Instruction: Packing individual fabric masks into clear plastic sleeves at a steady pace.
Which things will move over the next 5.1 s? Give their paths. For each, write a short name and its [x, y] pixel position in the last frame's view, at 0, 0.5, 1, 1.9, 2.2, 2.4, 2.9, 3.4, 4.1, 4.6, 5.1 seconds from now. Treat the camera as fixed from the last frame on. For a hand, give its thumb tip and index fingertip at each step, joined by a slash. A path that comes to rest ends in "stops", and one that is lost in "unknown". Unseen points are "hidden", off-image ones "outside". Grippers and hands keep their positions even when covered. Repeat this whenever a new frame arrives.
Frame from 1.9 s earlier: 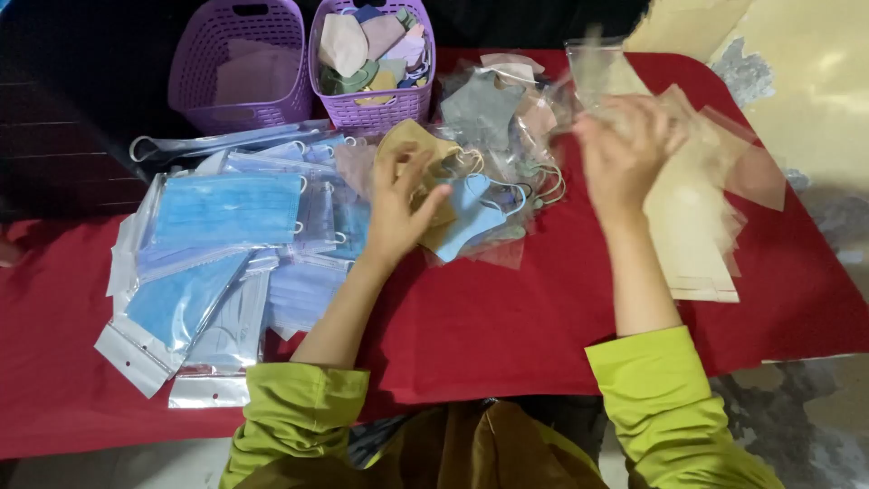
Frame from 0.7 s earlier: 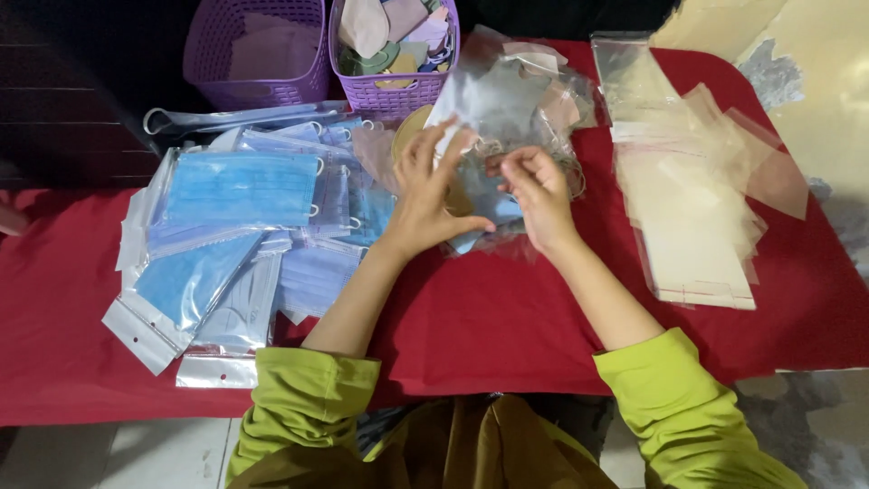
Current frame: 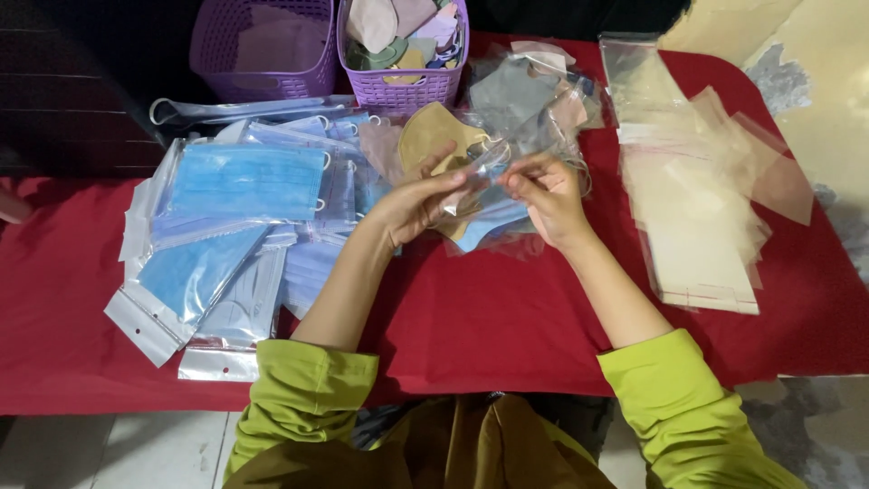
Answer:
tan fabric mask: [456, 215] [456, 215] [446, 215] [502, 150] [509, 162] [493, 168] [499, 163] [507, 154] [511, 149] [488, 166] [470, 146]
clear plastic sleeve: [497, 149] [462, 139] [428, 133] [427, 130] [426, 130] [438, 134] [443, 137] [443, 144] [448, 147] [475, 162] [457, 142]
left hand: [461, 178]/[449, 146] [437, 156]/[413, 127] [429, 148]/[383, 109] [405, 138]/[355, 112] [414, 136]/[360, 110] [421, 140]/[374, 112] [421, 142]/[387, 118] [438, 148]/[401, 112] [441, 151]/[413, 114] [467, 173]/[447, 132] [446, 158]/[382, 106]
right hand: [509, 178]/[513, 164] [509, 166]/[489, 156] [461, 218]/[471, 203] [527, 163]/[520, 177] [532, 175]/[529, 190] [511, 179]/[507, 196] [516, 174]/[508, 188] [522, 163]/[522, 174] [529, 158]/[529, 169] [506, 176]/[499, 190] [499, 175]/[498, 181]

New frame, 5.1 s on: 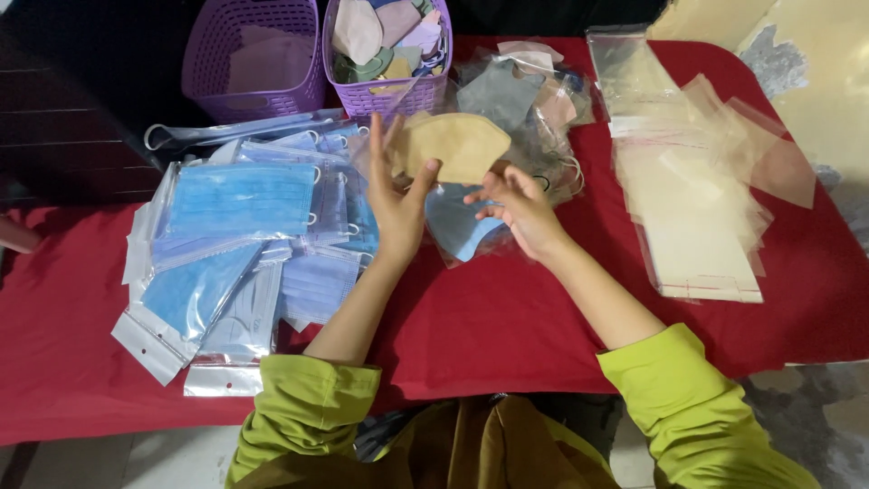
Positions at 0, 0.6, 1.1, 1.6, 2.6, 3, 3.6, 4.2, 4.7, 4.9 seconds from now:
tan fabric mask: [455, 148] [472, 161] [474, 156] [473, 150] [472, 167] [444, 146] stops
clear plastic sleeve: [441, 145] [465, 161] [467, 156] [469, 152] [470, 168] [472, 165] [472, 165] [472, 165] [472, 165] hidden
green fabric mask: [369, 67] [369, 67] [369, 67] [369, 67] [369, 67] [399, 53] [391, 51] [398, 52] [406, 37] [460, 143]
left hand: [432, 161]/[364, 115] [459, 184]/[436, 129] [463, 188]/[431, 132] [468, 188]/[450, 132] [420, 134]/[424, 133] [383, 64]/[376, 57] [383, 63]/[361, 66] [378, 39]/[379, 24] [375, 63]/[363, 38] [425, 152]/[428, 106]
right hand: [486, 175]/[487, 181] [487, 173]/[489, 169] [502, 163]/[504, 158] [506, 161]/[502, 161] [512, 153]/[510, 146] [517, 156]/[511, 150] [520, 150]/[515, 144] [547, 135]/[546, 128] [652, 165]/[659, 164] [656, 166]/[657, 168]

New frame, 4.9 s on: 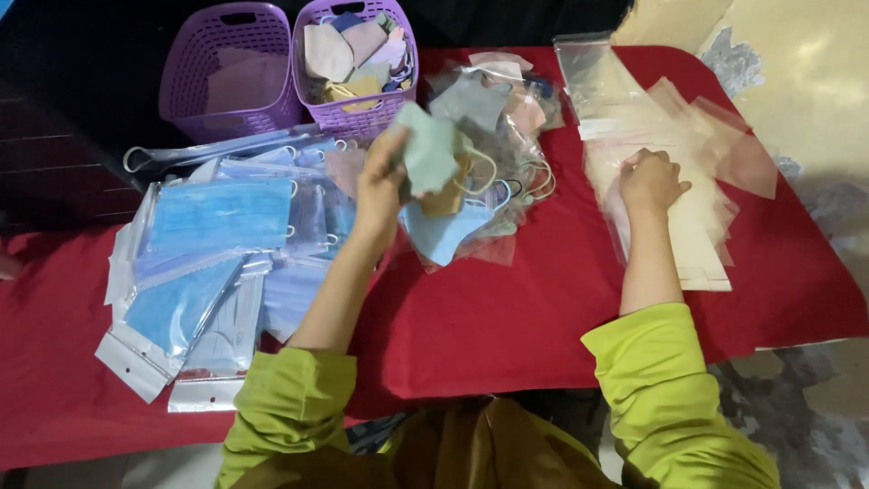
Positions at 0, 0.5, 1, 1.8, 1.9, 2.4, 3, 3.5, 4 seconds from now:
green fabric mask: [429, 149] [424, 176] [415, 197] [415, 197] [415, 197] [415, 197] [417, 207] [422, 210] [440, 203]
clear plastic sleeve: [635, 201] [550, 121] [458, 155] [446, 181] [446, 181] [447, 175] [410, 172] [389, 156] [375, 144]
left hand: [400, 160]/[400, 117] [417, 191]/[415, 175] [441, 180]/[439, 174] [418, 181]/[415, 186] [417, 179]/[414, 186] [419, 172]/[402, 145] [422, 184]/[403, 156] [392, 163]/[378, 145] [363, 152]/[345, 140]
right hand: [627, 166]/[628, 168] [553, 129]/[557, 133] [457, 198]/[450, 194] [450, 213]/[445, 186] [445, 195]/[451, 185] [467, 185]/[470, 178] [433, 226]/[441, 198] [443, 223]/[444, 176] [452, 206]/[459, 193]

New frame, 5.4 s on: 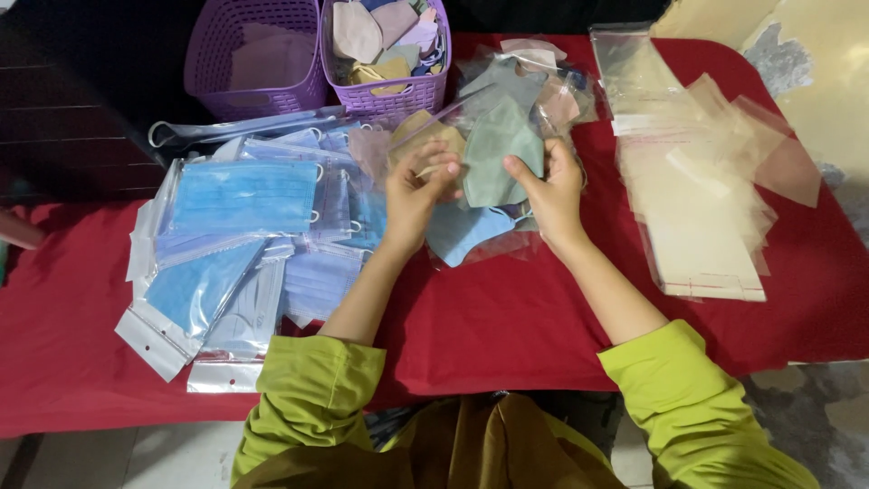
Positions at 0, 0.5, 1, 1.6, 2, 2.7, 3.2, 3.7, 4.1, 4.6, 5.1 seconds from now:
green fabric mask: [501, 153] [507, 147] [482, 158] [489, 155] [488, 152] [492, 143] [499, 139] [477, 159] [483, 154] [467, 148] [472, 148]
clear plastic sleeve: [468, 133] [484, 137] [465, 144] [469, 141] [478, 148] [486, 143] [494, 142] [478, 155] [483, 153] [469, 148] [471, 149]
left hand: [456, 166]/[444, 144] [483, 184]/[470, 160] [471, 170]/[451, 134] [453, 152]/[461, 157] [466, 162]/[479, 178] [464, 190]/[480, 183] [494, 212]/[504, 212] [446, 174]/[445, 150] [496, 206]/[493, 187] [447, 157]/[473, 163] [455, 163]/[476, 169]
right hand: [505, 157]/[526, 155] [509, 158]/[530, 156] [496, 168]/[497, 161] [486, 183]/[503, 177] [503, 160]/[500, 167] [518, 156]/[508, 152] [522, 149]/[520, 129] [494, 172]/[490, 151] [513, 162]/[521, 135] [504, 166]/[511, 169] [502, 189]/[499, 184]

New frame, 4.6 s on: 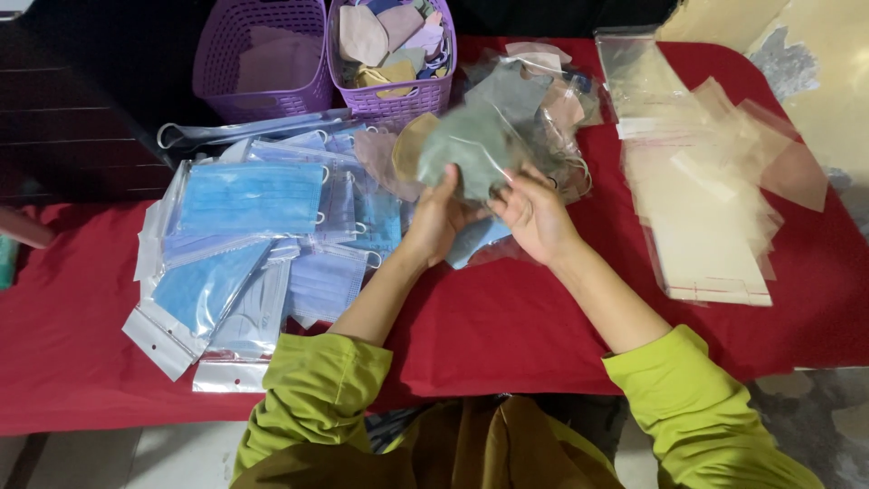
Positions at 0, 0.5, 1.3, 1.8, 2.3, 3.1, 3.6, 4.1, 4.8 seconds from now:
green fabric mask: [470, 149] [475, 150] [479, 163] [481, 192] stops
clear plastic sleeve: [472, 149] [474, 151] [482, 174] [477, 194] [497, 237] stops
tan fabric mask: [388, 75] [388, 75] [388, 75] [393, 75] [397, 74] [404, 49] [494, 6] [493, 166] [488, 192]
left hand: [450, 159]/[476, 164] [458, 165]/[479, 171] [507, 222]/[508, 218] [473, 121]/[484, 104] [400, 64]/[400, 57] [396, 21]/[400, 12] outside [450, 170]/[432, 129] [474, 196]/[477, 170]
right hand: [507, 168]/[514, 170] [505, 191]/[502, 185] [506, 161]/[505, 156] [513, 165]/[513, 156] [468, 230]/[445, 182] [459, 237]/[452, 193] [474, 199]/[492, 142] [488, 187]/[489, 180] [664, 163]/[672, 162]

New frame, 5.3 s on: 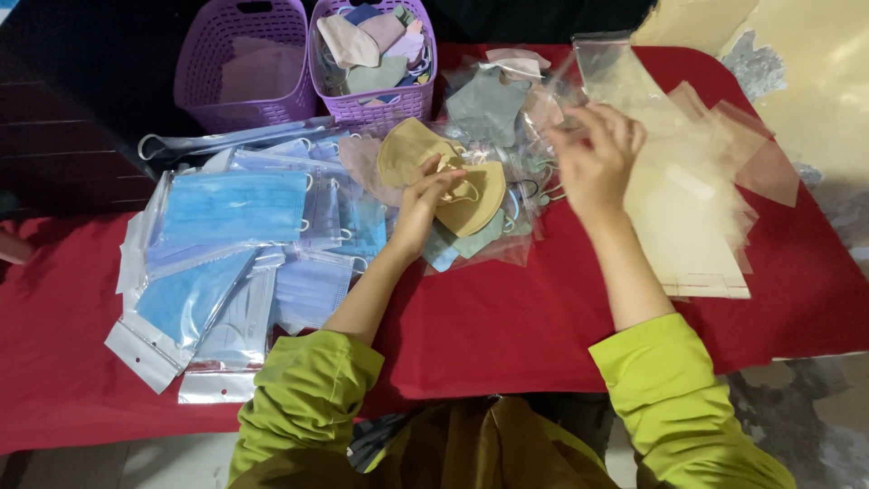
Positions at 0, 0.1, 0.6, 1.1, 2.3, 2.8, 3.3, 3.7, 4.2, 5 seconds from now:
tan fabric mask: [470, 197] [459, 211] [459, 211] [459, 211] [459, 211] [465, 225] [474, 191] [458, 217] [464, 205] [473, 227]
clear plastic sleeve: [554, 120] [519, 126] [490, 140] [475, 148] [475, 132] [445, 141] [419, 140] [406, 151] [434, 148] [437, 151]
left hand: [449, 180]/[466, 170] [462, 178]/[466, 162] [455, 174]/[453, 170] [450, 176]/[441, 158] [454, 172]/[444, 160] [431, 154]/[422, 150] [421, 152]/[414, 149] [423, 154]/[416, 152] [439, 155]/[435, 148] [434, 167]/[440, 151]
right hand: [550, 124]/[559, 137] [506, 146]/[521, 155] [480, 175]/[472, 173] [473, 185]/[475, 163] [480, 179]/[490, 145] [497, 199]/[499, 185] [539, 148]/[525, 149] [493, 196]/[496, 159] [491, 177]/[498, 138] [478, 202]/[492, 154]

